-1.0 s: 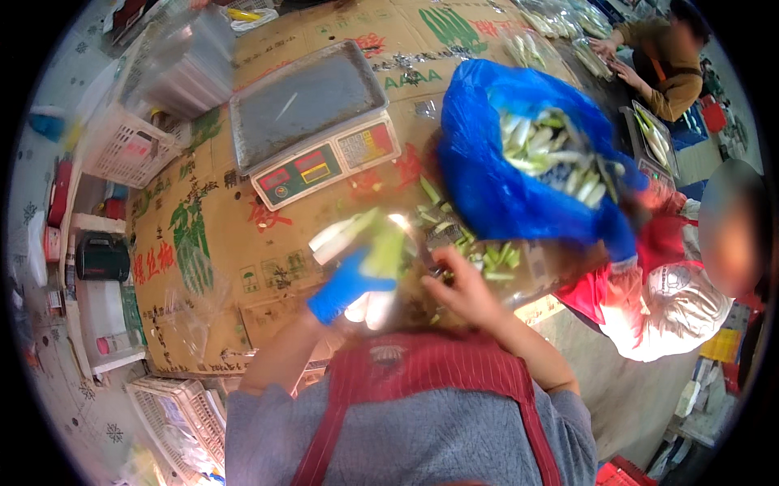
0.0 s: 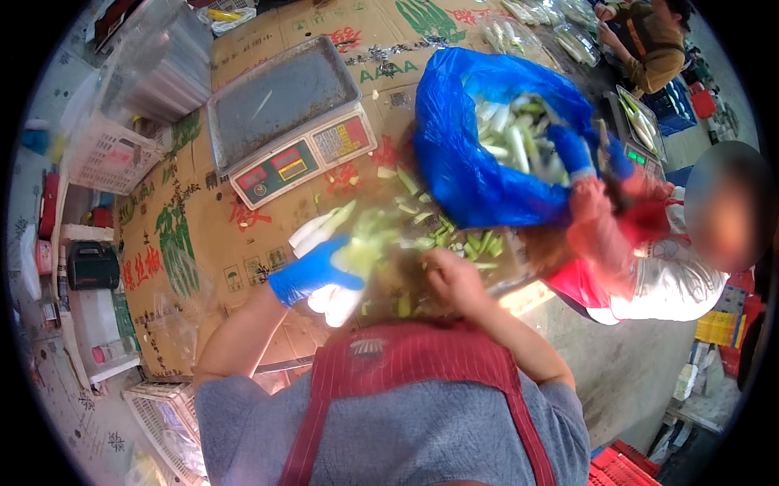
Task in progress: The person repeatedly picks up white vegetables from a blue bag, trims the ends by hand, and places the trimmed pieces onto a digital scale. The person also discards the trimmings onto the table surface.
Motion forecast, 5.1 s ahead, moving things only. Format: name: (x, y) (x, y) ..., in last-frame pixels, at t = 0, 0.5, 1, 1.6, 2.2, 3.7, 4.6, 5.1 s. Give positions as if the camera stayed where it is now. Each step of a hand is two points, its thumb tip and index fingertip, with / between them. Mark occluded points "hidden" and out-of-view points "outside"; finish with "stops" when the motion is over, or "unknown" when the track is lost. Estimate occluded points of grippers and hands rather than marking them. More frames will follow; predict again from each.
bunch of three trimmed white stalks: (353, 270) (350, 282) (261, 129) (279, 104) stops
trimming knife: (414, 249) (422, 253) (399, 261) (374, 270) (365, 282) (367, 284) (376, 284) (376, 284)
left hand: (359, 285)/(365, 243) (349, 300)/(370, 282) (280, 129)/(291, 104) (249, 68)/(232, 50) (239, 148)/(210, 137) (291, 238)/(282, 220) (302, 239)/(296, 221) (313, 233)/(308, 214)
right hand: (431, 272)/(427, 258) (437, 279)/(430, 269) (399, 260)/(390, 248) (398, 275)/(393, 262) (395, 296)/(379, 278) (396, 289)/(389, 281) (502, 158)/(527, 139) (448, 93)/(488, 81)

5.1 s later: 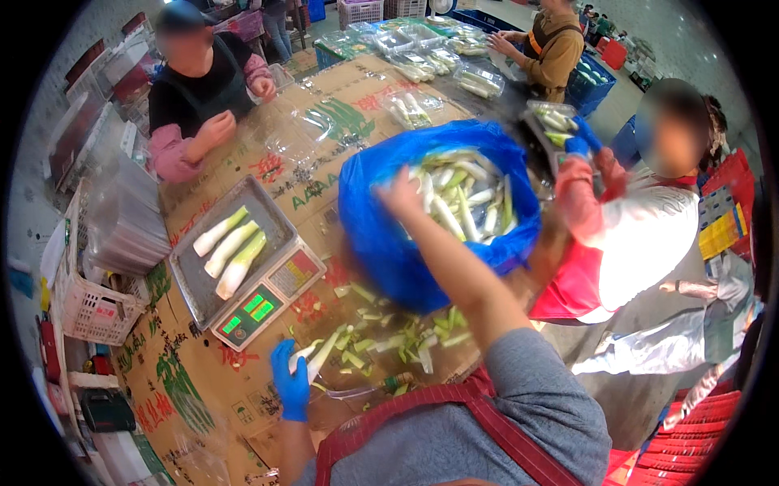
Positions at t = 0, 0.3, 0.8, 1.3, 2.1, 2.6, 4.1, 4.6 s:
bunch of white and green stalks: hidden (422, 200) (467, 222) (393, 337) (395, 359) (434, 321) (336, 346) (352, 345)
left hand: (299, 359)/(289, 344) (299, 366)/(289, 352) (303, 355)/(296, 340) (366, 328)/(365, 307) (378, 355)/(372, 325) (376, 337)/(375, 328) (311, 329)/(318, 314) (346, 336)/(340, 328)
right hand: (375, 192)/(408, 165) (393, 201)/(411, 166) (488, 216)/(466, 194) (422, 351)/(389, 316) (392, 365)/(374, 336) (438, 292)/(425, 283) (364, 368)/(354, 338) (381, 326)/(361, 322)

